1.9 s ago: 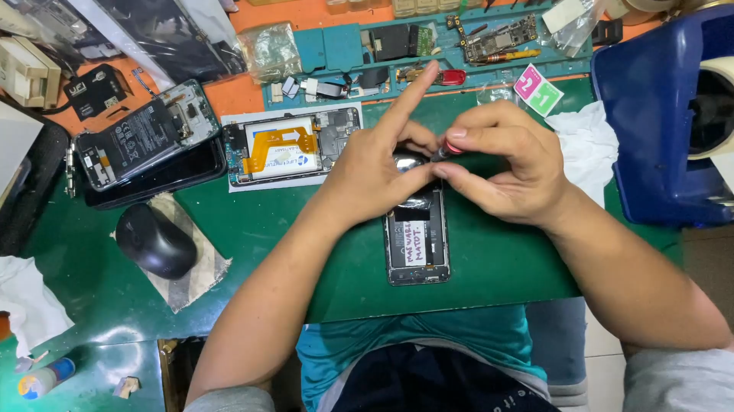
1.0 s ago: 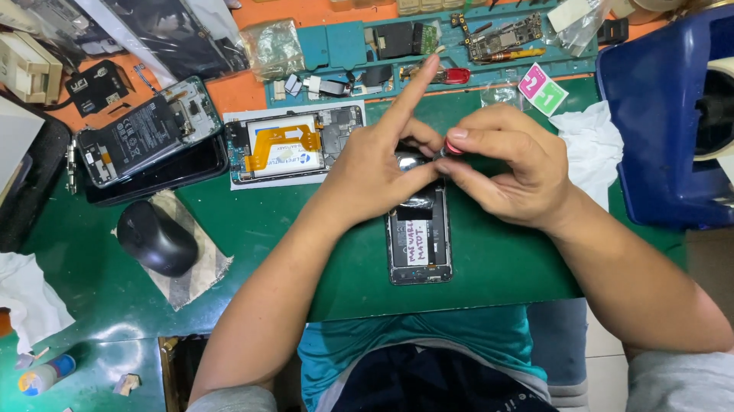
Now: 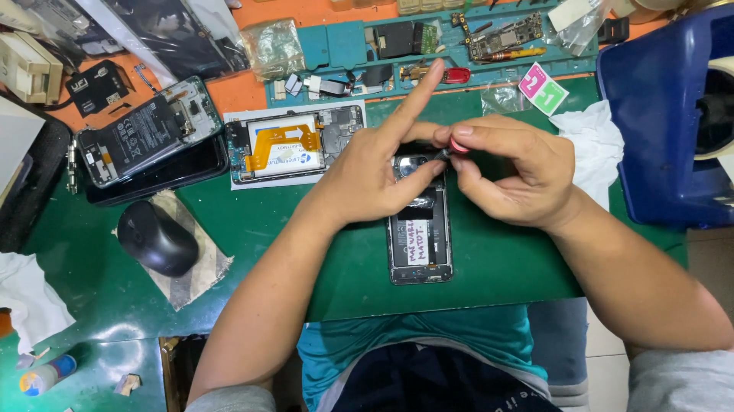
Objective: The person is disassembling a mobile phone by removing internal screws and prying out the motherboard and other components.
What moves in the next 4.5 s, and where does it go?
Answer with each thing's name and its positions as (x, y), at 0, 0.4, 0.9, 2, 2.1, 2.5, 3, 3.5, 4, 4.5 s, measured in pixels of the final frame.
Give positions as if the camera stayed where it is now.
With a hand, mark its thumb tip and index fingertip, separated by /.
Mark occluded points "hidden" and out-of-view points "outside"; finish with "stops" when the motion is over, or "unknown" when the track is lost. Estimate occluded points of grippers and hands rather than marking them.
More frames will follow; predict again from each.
precision screwdriver with red cap: (452, 149) (451, 146) (447, 146) (450, 147) (450, 149) (447, 150) (444, 152) (463, 137) (416, 146) (408, 151)
left hand: (439, 167)/(436, 68) (437, 170)/(436, 70) (436, 167)/(431, 65) (443, 175)/(433, 65) (444, 170)/(434, 68) (444, 170)/(436, 71) (444, 172)/(436, 72) (399, 143)/(400, 40) (372, 135)/(377, 32) (367, 134)/(383, 43)
right hand: (457, 153)/(462, 132) (454, 152)/(463, 128) (442, 168)/(454, 129) (451, 157)/(460, 126) (449, 159)/(457, 129) (447, 161)/(452, 133) (433, 165)/(450, 132) (460, 151)/(494, 112) (404, 160)/(423, 123) (398, 165)/(415, 134)

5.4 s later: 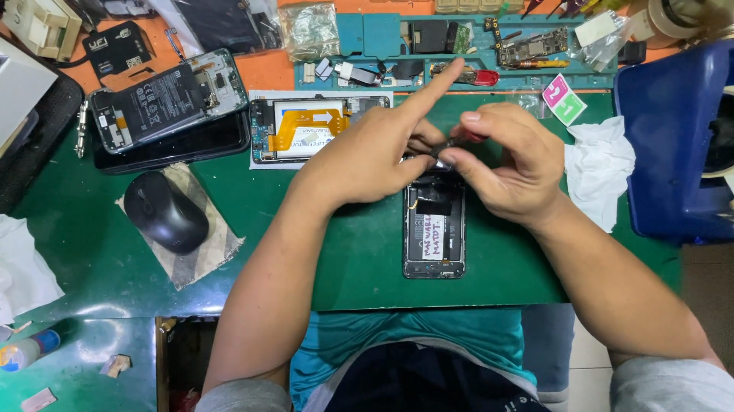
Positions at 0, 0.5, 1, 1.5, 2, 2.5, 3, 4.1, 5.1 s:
opened phone with handwritten battery label: (434, 211) (434, 212) (436, 210) (439, 208) (456, 210) (467, 208) (453, 207) (463, 211) (454, 208)
precision screwdriver with red cap: (456, 141) (452, 144) (480, 119) (516, 110) (528, 132) (531, 142) hidden (545, 222) (545, 222)
black motherboard cover with camera window: (435, 171) (435, 171) (435, 171) (435, 171) (435, 171) (435, 171) (436, 162) (456, 172) (437, 158)
left hand: (421, 163)/(462, 64) (444, 168)/(455, 40) (413, 121)/(425, 24) (431, 174)/(466, 87) (451, 185)/(487, 107) (444, 227)/(472, 143) (440, 168)/(440, 161) (439, 180)/(499, 121) (428, 172)/(450, 141)
right hand: (447, 150)/(471, 120) (440, 162)/(467, 121) (467, 135)/(508, 88) (501, 116)/(520, 79) (508, 151)/(485, 91) (501, 166)/(489, 119) (456, 176)/(458, 165) (468, 192)/(465, 159) (469, 161)/(453, 142)

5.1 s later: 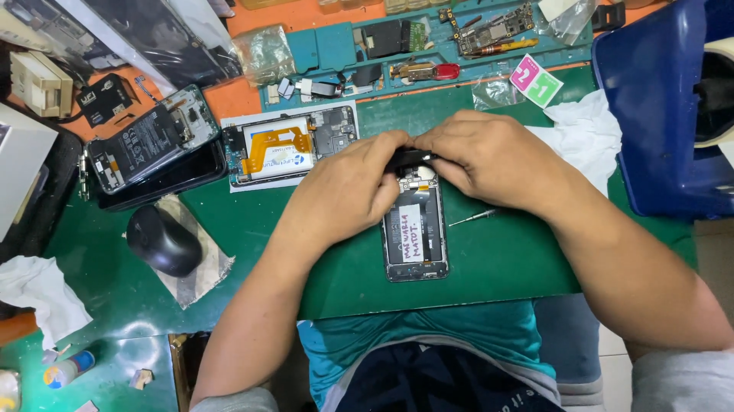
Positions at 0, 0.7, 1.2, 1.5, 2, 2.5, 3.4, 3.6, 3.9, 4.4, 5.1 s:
black motherboard cover with camera window: (411, 158) (402, 154) (403, 143) (403, 134) (407, 130) (405, 127) (408, 124) (407, 122) (409, 124) (426, 109) (437, 87)
left hand: (387, 178)/(406, 144) (390, 179)/(393, 121) (403, 190)/(383, 88) (406, 190)/(382, 85) (405, 192)/(383, 89) (405, 191)/(369, 82) (407, 192)/(367, 84) (410, 192)/(369, 83) (409, 193)/(364, 82) (411, 154)/(434, 138) (409, 150)/(431, 130)
right hand: (433, 161)/(412, 144) (424, 147)/(409, 140) (429, 135)/(410, 129) (429, 128)/(410, 122) (429, 124)/(410, 117) (415, 137)/(407, 122) (409, 130)/(412, 122) (407, 126)/(409, 118) (410, 128)/(413, 122) (423, 120)/(428, 94) (434, 94)/(442, 93)

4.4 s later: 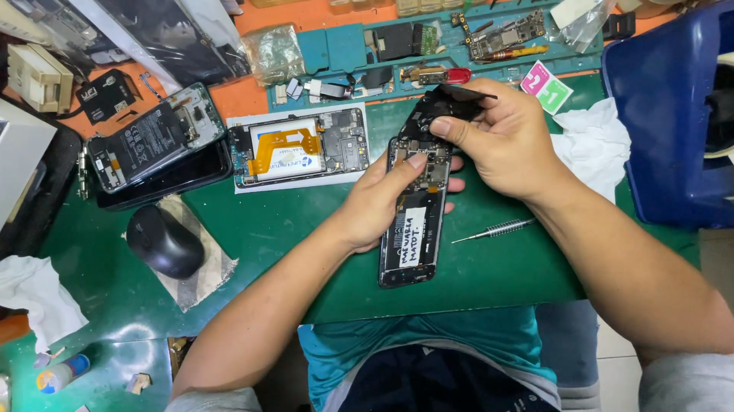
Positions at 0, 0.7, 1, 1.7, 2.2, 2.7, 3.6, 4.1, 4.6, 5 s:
opened phone with handwritten battery label: (414, 212) (417, 209) (412, 215) (335, 183) (333, 176) (359, 187) (360, 183) (382, 127) (365, 122) (391, 137)
precision screwdriver with red cap: (505, 228) (505, 228) (505, 228) (505, 228) (505, 228) (494, 239) (517, 137) (517, 137) (490, 144) (528, 124)
black motherboard cover with camera window: (442, 114) (456, 93) (517, 56) (420, 137) (408, 144) (419, 136) stops
left hand: (422, 159)/(444, 143) (420, 155)/(441, 135) (416, 163)/(431, 118) (247, 138)/(329, 53) (245, 129)/(320, 52) (275, 141)/(355, 64) (266, 137)/(339, 67) (395, 156)/(406, 123) (384, 151)/(396, 108) (403, 167)/(421, 133)
right hand: (434, 125)/(440, 99) (448, 99)/(455, 99) (504, 65)/(506, 50) (448, 134)/(422, 116) (454, 169)/(416, 138) (505, 244)/(492, 236) (428, 209)/(419, 193) (432, 187)/(432, 183) (488, 155)/(512, 147) (531, 135)/(551, 105)

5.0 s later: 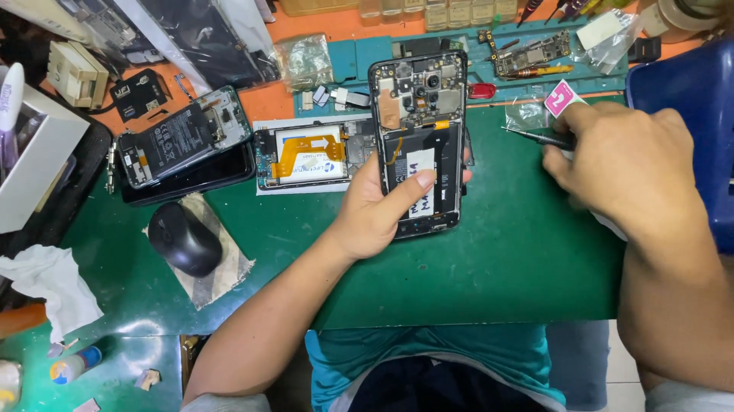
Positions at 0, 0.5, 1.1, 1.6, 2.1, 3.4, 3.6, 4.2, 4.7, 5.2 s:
opened phone with handwritten battery label: (420, 147) (459, 159) (479, 163) (468, 157) (489, 176) (458, 158) (472, 167) (469, 162) (483, 172) (453, 178)
precision screwdriver with red cap: (550, 141) (572, 141) stops
left hand: (431, 177)/(449, 145) (455, 200)/(455, 159) (466, 207)/(468, 154) (464, 203)/(461, 150) (471, 220)/(487, 165) (460, 205)/(456, 178) (465, 214)/(463, 189) (462, 207)/(464, 165) (468, 214)/(475, 163) (456, 211)/(471, 173)
right hand: (553, 152)/(575, 123) (439, 273)/(482, 254) (463, 282)/(477, 253) (450, 288)/(461, 241) (452, 290)/(471, 238) (466, 278)/(477, 227) (481, 272)/(484, 220) (463, 287)/(472, 231) (471, 282)/(477, 225) (518, 161)/(521, 178)

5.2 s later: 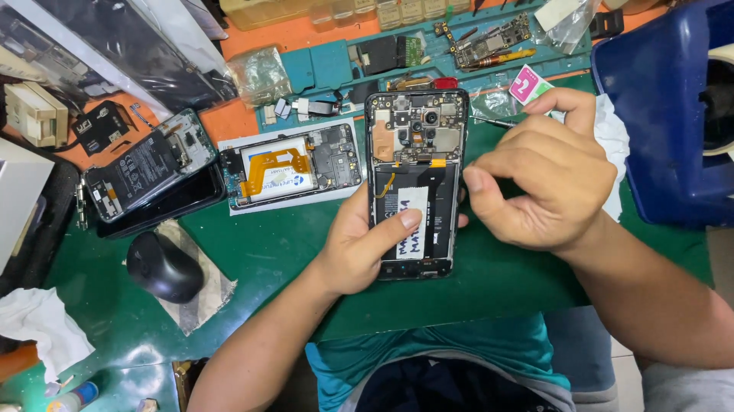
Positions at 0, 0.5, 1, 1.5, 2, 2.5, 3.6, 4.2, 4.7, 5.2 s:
opened phone with handwritten battery label: (415, 183) (420, 177) (422, 172) (431, 177) (433, 172) (325, 131) (298, 125) (294, 126) stops
black motherboard cover with camera window: (404, 152) (404, 152) (404, 152) (404, 152) (404, 152) (404, 152) (404, 152) (404, 152) (396, 154) (430, 164)
tiny phone component with flex connector: hidden hidden hidden (444, 169) (449, 161) (456, 143) (410, 159) (396, 199) (385, 232) (385, 232)
left hand: (418, 218)/(435, 175) (420, 215)/(419, 183) (424, 221)/(417, 155) (455, 238)/(418, 162) (442, 226)/(421, 155) (353, 171)/(337, 143) (324, 153)/(306, 118) (321, 154)/(305, 121) (316, 152)/(300, 119) (317, 152)/(306, 125)
right hand: (472, 163)/(480, 178) (439, 151)/(448, 141) (437, 153)/(450, 145) (448, 161)/(455, 128) (460, 156)/(462, 122) (464, 147)/(474, 105) (414, 164)/(410, 153) (416, 158)/(421, 160) (390, 188)/(390, 169) (423, 177)/(426, 139)

